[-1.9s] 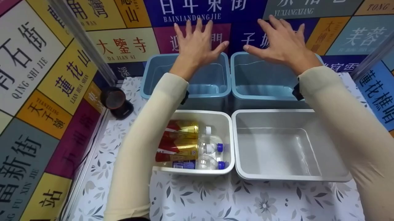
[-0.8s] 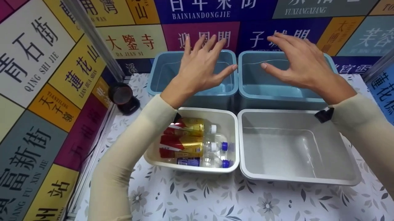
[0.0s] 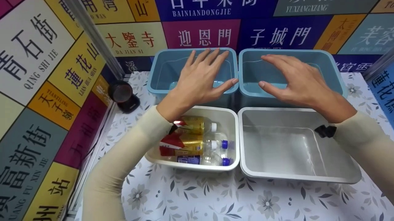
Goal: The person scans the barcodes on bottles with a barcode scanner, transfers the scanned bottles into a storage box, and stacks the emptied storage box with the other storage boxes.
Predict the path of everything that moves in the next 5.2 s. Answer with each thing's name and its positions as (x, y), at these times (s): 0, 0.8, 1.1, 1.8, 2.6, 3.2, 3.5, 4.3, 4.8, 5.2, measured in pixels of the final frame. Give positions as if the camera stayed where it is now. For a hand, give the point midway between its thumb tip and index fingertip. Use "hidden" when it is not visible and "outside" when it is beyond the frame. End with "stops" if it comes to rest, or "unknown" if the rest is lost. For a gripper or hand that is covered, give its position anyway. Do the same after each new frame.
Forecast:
right hand: (265, 69) (257, 92) (253, 99) (238, 108) (234, 112) stops

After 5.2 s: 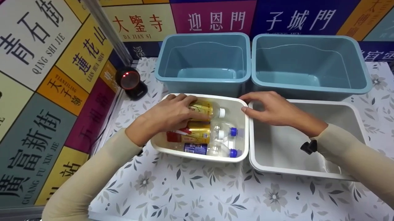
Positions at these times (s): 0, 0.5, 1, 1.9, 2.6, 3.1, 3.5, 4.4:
tea bottle with red-gold label and white cap: (196, 110) (195, 109) (191, 104) (181, 94) (165, 86) (159, 84) (153, 83) (136, 76)
left hand: (205, 117) (205, 118) (203, 105) (191, 94) (172, 86) (165, 85) (160, 84) (142, 76)

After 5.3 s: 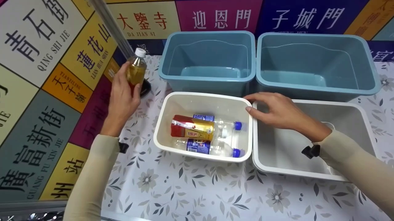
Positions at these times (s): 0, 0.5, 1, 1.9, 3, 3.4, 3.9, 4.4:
tea bottle with red-gold label and white cap: (136, 72) (132, 71) (131, 71) (128, 69) (131, 67) (134, 64) (145, 62) (149, 55)
left hand: (139, 71) (136, 69) (134, 68) (133, 67) (136, 65) (138, 61) (148, 59) (151, 53)

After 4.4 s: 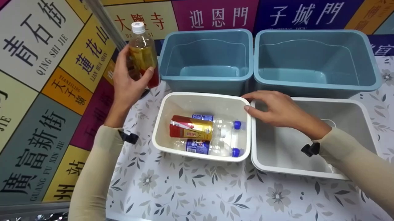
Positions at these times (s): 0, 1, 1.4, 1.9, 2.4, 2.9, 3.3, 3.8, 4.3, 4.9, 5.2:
tea bottle with red-gold label and white cap: (145, 56) (155, 46) (163, 42) (176, 39) (184, 38) (192, 42) (195, 46) (199, 47) (199, 49) (211, 72) (211, 72)
left hand: (147, 54) (158, 44) (164, 40) (177, 37) (187, 36) (196, 40) (199, 44) (202, 45) (202, 47) (206, 46) (209, 48)

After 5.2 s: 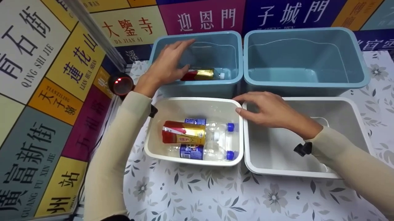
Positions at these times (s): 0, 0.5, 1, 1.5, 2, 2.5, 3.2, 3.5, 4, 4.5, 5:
left hand: (197, 52) (201, 57) (203, 61) (203, 64) (205, 71) (206, 77) (205, 85) (205, 89) (202, 95) (201, 99) (203, 107)

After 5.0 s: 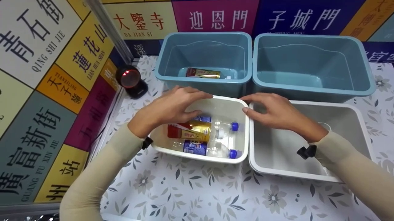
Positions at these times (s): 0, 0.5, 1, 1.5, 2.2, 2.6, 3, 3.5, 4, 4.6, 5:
tea bottle with red-gold label and white cap: (195, 131) (195, 131) (195, 131) (195, 131) (195, 130) (196, 129) (195, 127) (197, 123) (200, 120) (202, 114) (204, 110)
left hand: (211, 104) (210, 112) (208, 119) (207, 125) (204, 128) (206, 128) (206, 126) (207, 120) (210, 116) (212, 109) (212, 106)

